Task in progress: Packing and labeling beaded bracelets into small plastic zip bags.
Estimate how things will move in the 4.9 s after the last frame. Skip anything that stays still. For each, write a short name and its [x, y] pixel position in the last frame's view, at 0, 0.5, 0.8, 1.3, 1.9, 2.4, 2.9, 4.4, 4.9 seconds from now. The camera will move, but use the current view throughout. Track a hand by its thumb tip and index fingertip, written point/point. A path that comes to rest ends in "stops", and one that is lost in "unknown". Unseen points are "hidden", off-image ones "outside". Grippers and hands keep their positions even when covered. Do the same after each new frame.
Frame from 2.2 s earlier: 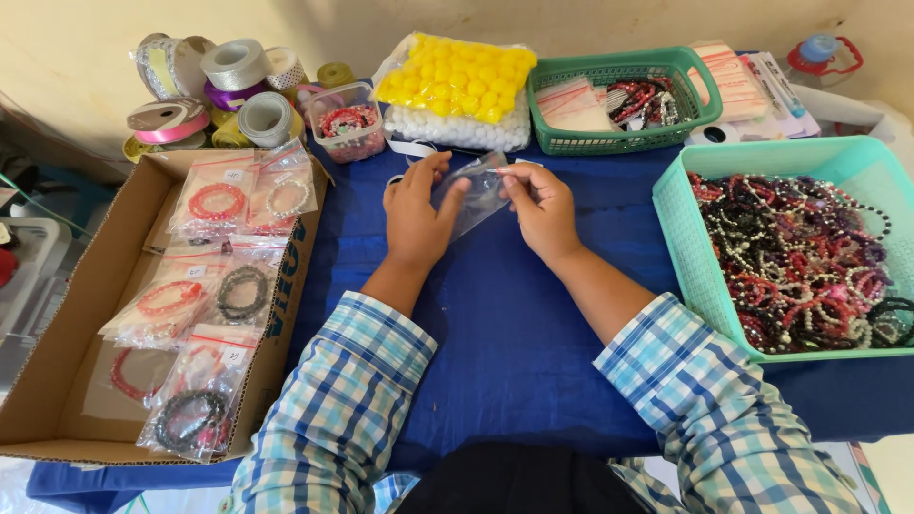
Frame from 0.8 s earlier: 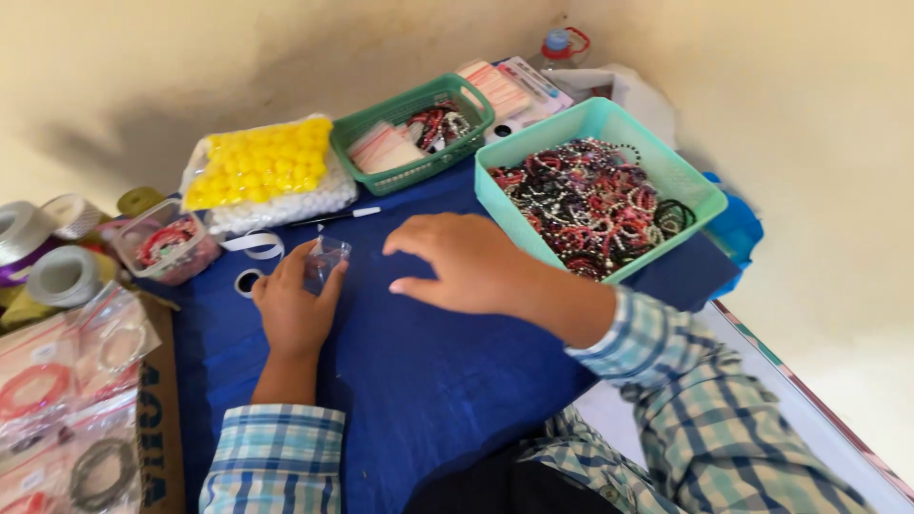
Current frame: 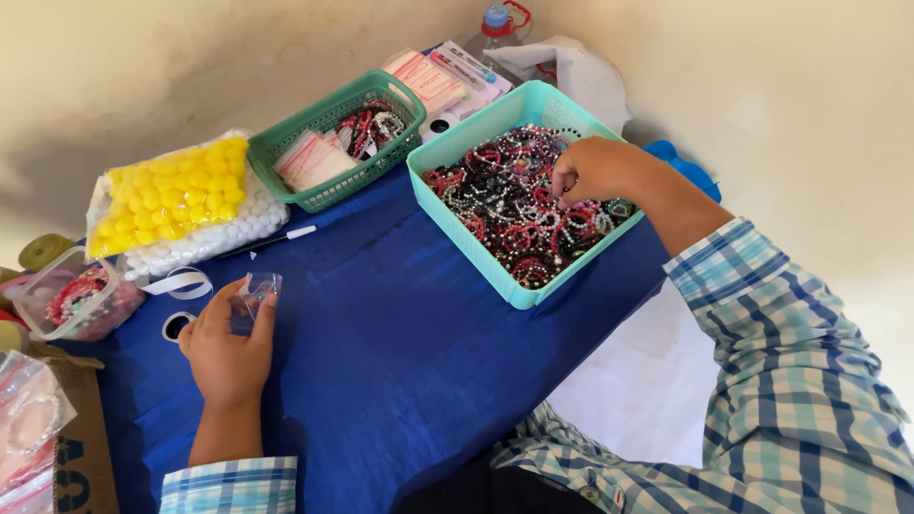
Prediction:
clear zip bag: [257, 297] [259, 299] [256, 302] [269, 289] [282, 296] [279, 294] [280, 303] [300, 294] [313, 312]
black and white beaded bracelet: [568, 197] [556, 133] [525, 136] [338, 239] [297, 256] [286, 276] [286, 292] [316, 314] [326, 324]
left hand: [273, 300]/[245, 283] [274, 303]/[248, 285] [271, 301]/[243, 284] [289, 296]/[250, 271] [305, 301]/[262, 276] [300, 297]/[259, 275] [304, 301]/[266, 274] [300, 295]/[300, 281] [279, 282]/[287, 283]
right hand: [564, 208]/[562, 196] [560, 127]/[556, 130] [535, 109]/[531, 132] [338, 259]/[322, 207] [297, 245]/[284, 233] [301, 256]/[280, 251] [294, 262]/[290, 266] [304, 246]/[300, 224] [291, 275]/[287, 237]

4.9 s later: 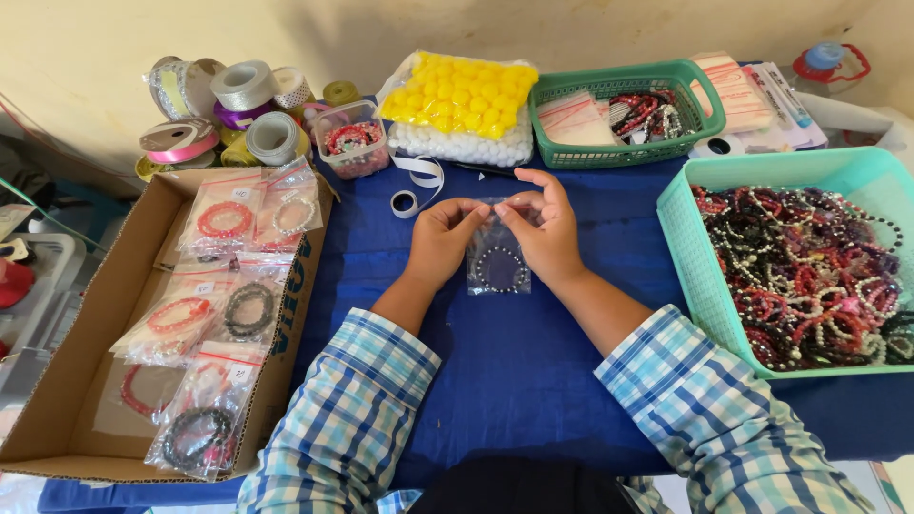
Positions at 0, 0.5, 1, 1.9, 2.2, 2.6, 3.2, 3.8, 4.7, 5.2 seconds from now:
clear zip bag: [498, 251] [484, 235] [486, 221] [479, 209] stops
black and white beaded bracelet: [500, 268] [483, 258] [491, 246] [481, 232] stops
clear zip bag: hidden hidden hidden hidden hidden hidden hidden hidden [554, 63] [476, 206]
left hand: [483, 209]/[487, 213] [463, 197]/[471, 199] [503, 264]/[498, 239] [483, 233]/[481, 218] [490, 234]/[477, 192] [498, 229]/[475, 179] [503, 229]/[479, 171] [493, 224]/[471, 170] [476, 226]/[462, 182] [466, 212]/[461, 212]
right hand: [500, 209]/[516, 174] [512, 196]/[533, 171] [517, 196]/[525, 178] [550, 76]/[560, 66] [577, 110]/[578, 103] [585, 104]/[585, 100] [575, 111]/[579, 102] [595, 100]/[588, 93] [582, 72]/[579, 65] [513, 188]/[501, 190]

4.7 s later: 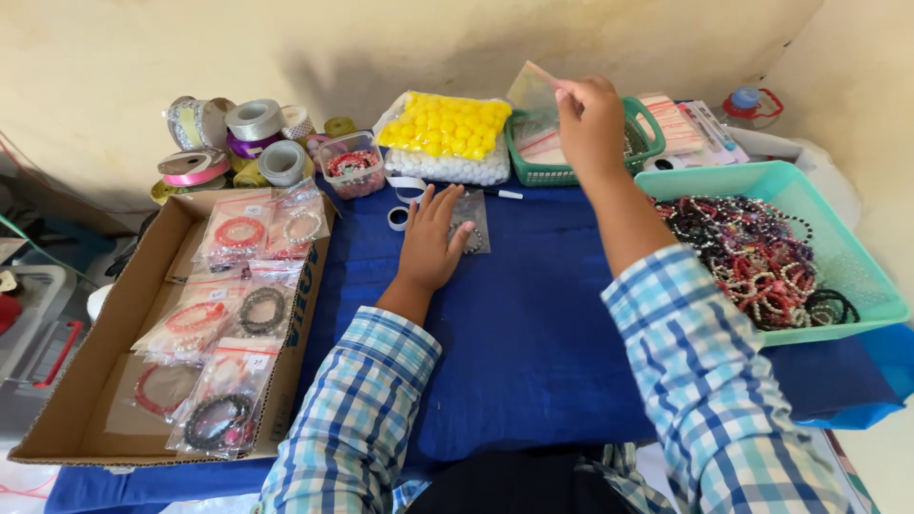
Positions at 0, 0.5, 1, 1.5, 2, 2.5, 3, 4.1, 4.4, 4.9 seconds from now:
clear zip bag: [534, 91] [471, 212] [466, 235] [470, 243] [473, 244] [477, 235] [466, 246] stops
left hand: [472, 227]/[459, 189] [462, 216]/[458, 217] [471, 219]/[458, 211] [479, 221]/[470, 219] [475, 223]/[470, 224] [480, 229]/[470, 224] [468, 217]/[465, 212] [463, 207]/[464, 206] stops
right hand: [557, 98]/[554, 93] [502, 197]/[492, 199] [495, 212]/[492, 212] [479, 226]/[484, 228] [481, 222]/[484, 222] [491, 212]/[495, 208] [490, 213]/[485, 215] [506, 239]/[508, 212] [632, 194]/[641, 177] [656, 206]/[656, 195]

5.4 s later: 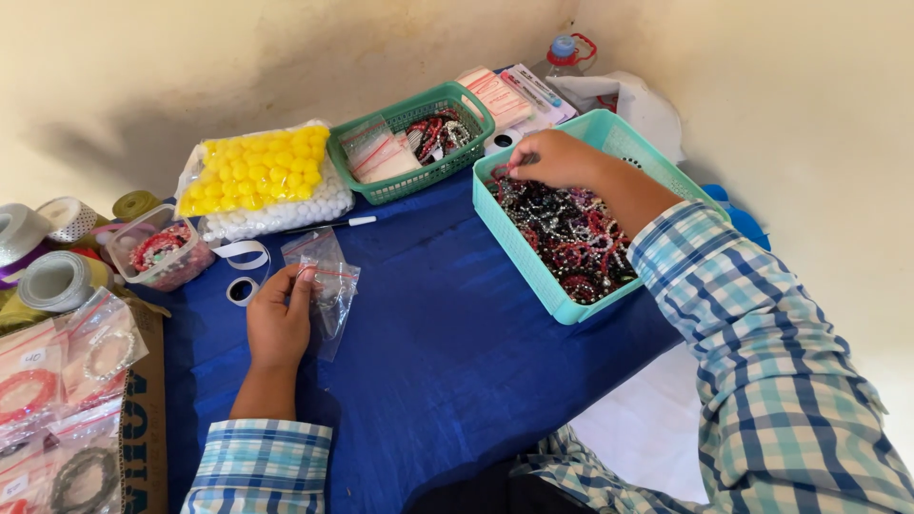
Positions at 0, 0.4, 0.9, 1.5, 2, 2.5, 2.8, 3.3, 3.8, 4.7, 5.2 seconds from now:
clear zip bag: [334, 306] [334, 307] [340, 302] [345, 295] [340, 293] [340, 294] [338, 294] [339, 295] [323, 287] [334, 268] [327, 264]
red beaded bracelet: [511, 174] [525, 159] [456, 191] [324, 215] [335, 236] [337, 246] [336, 250] [334, 269] [313, 273] [331, 279] [328, 277]
left hand: [311, 271]/[313, 269] [312, 271]/[314, 269] [316, 270]/[319, 268] [318, 267]/[322, 261] [315, 263]/[321, 262] [318, 264]/[324, 262] [316, 264]/[322, 260] [333, 272]/[328, 260] [301, 261]/[290, 258] [322, 269]/[300, 249] [336, 284]/[329, 266]
right hand: [514, 179]/[513, 172] [530, 150]/[524, 147] [458, 181]/[448, 157] [336, 207]/[341, 196] [349, 226]/[351, 217] [347, 234]/[347, 225] [347, 234]/[348, 226] [339, 253]/[340, 247] [336, 248]/[331, 236] [348, 229]/[345, 217] [346, 239]/[350, 231]

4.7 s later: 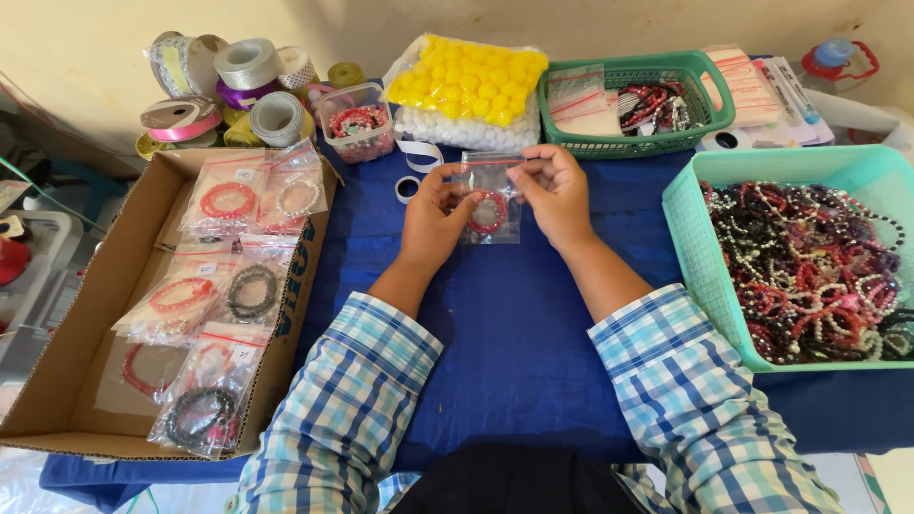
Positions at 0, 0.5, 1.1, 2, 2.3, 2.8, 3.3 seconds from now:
clear zip bag: hidden hidden hidden [566, 104] [563, 95] [572, 57] [487, 163]
left hand: [480, 198]/[467, 169] [488, 218]/[489, 198] [462, 188]/[462, 174] unknown
right hand: [520, 168]/[523, 155] [513, 177]/[522, 171] [585, 63]/[604, 48] [563, 90]/[601, 63] [571, 80]/[595, 63] [587, 35]/[588, 39] [509, 153]/[521, 153]

